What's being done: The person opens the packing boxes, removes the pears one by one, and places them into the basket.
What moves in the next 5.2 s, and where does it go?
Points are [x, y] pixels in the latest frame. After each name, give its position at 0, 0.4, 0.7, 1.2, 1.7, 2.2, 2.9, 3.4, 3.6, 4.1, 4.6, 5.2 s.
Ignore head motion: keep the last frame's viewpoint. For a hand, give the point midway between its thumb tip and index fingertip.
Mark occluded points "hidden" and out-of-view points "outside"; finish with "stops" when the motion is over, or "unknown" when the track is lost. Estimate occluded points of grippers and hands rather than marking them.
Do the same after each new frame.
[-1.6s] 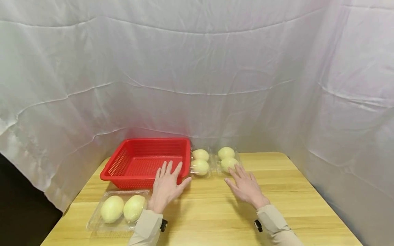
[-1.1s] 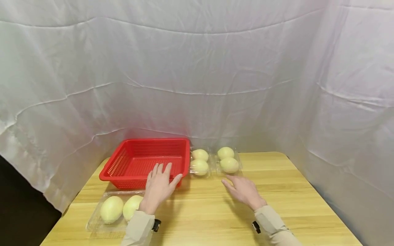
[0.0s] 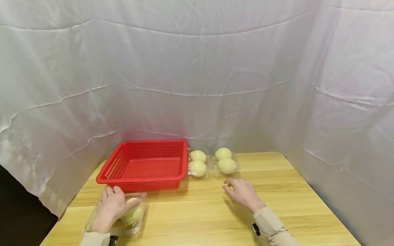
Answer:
clear plastic clamshell box: [120, 215] [120, 214] [128, 212] [149, 208] [173, 205] [191, 203] [205, 199] [207, 199] [208, 199] stops
pale yellow pear: [132, 212] [133, 210] [142, 207] [160, 204] [183, 199] [198, 195] [207, 188] [206, 187] stops
pale yellow pear: [110, 214] [111, 214] [120, 213] [140, 208] [164, 204] [180, 204] [198, 205] [205, 206] stops
left hand: [130, 195] [124, 199] [131, 196] [149, 195] [168, 194] [183, 194] [195, 198] [197, 207] [197, 208] [196, 211] [196, 209] [197, 215]
right hand: [225, 185] [224, 187] [224, 187] [221, 190] [206, 200] [209, 196] [224, 188] [210, 196] [206, 200] [197, 204] stops

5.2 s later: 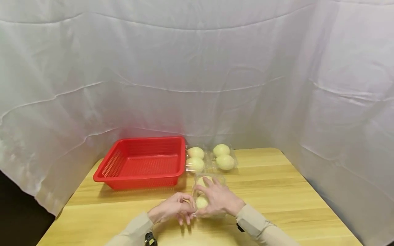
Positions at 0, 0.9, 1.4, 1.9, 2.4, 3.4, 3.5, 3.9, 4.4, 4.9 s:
clear plastic clamshell box: [209, 196] [209, 199] [209, 199] [209, 199] [209, 199] [220, 198] [222, 199] stops
left hand: [196, 211] [193, 183] [196, 181] [196, 182] [195, 180] stops
right hand: [195, 202] [197, 205] [197, 206] [198, 207] [202, 202] [239, 172] [243, 170] [248, 179] [245, 184] [246, 184]

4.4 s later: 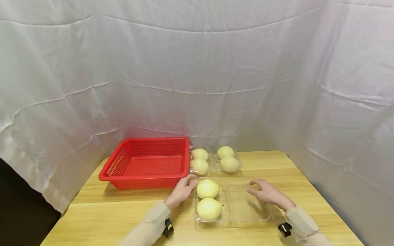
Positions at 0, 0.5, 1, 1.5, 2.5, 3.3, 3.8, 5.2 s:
pale yellow pear: [207, 189] [207, 189] [207, 189] [207, 189] [207, 189] [210, 189] [211, 189] [208, 179]
left hand: [198, 179] [197, 178] [196, 180] [195, 187] [203, 185] [209, 188] [211, 192] [213, 181]
right hand: [250, 186] [250, 186] [250, 187] [247, 190] [230, 195] stops

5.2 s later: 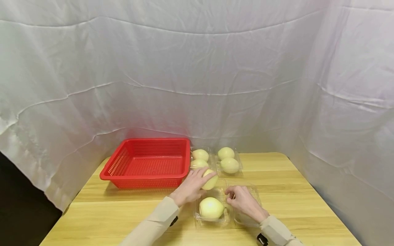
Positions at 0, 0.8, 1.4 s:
pale yellow pear: [208, 180] [200, 171] [183, 162]
left hand: [213, 182] [202, 171] [188, 159]
right hand: [228, 197] [225, 195] [217, 191]

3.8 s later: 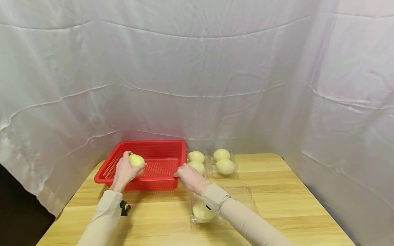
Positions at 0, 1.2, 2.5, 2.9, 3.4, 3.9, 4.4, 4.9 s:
pale yellow pear: [136, 164] [129, 170] hidden hidden hidden [121, 175] stops
left hand: [140, 159] [133, 171] [129, 173] [136, 167] [143, 163] [155, 166] [165, 168] [173, 173]
right hand: [178, 178] [179, 178] [180, 178] [179, 178] [179, 178] [181, 182] [193, 186] [204, 196]

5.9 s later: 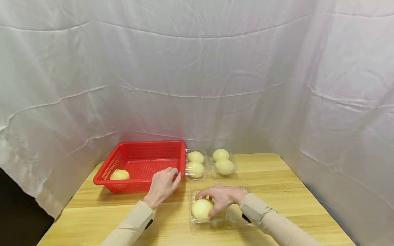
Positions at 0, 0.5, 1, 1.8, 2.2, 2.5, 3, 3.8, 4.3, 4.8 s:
pale yellow pear: [203, 209] [201, 207] [201, 200] [195, 183] [191, 179] [187, 177] [178, 173] [159, 165] [163, 167] [166, 170]
left hand: [179, 176] [179, 177] [175, 175] [160, 170] [146, 166] [127, 164] [104, 173] [103, 177] stops
right hand: [203, 208] [202, 208] [202, 201] [195, 184] [190, 180] [187, 177] [176, 173] [159, 164] [161, 165] [164, 170]

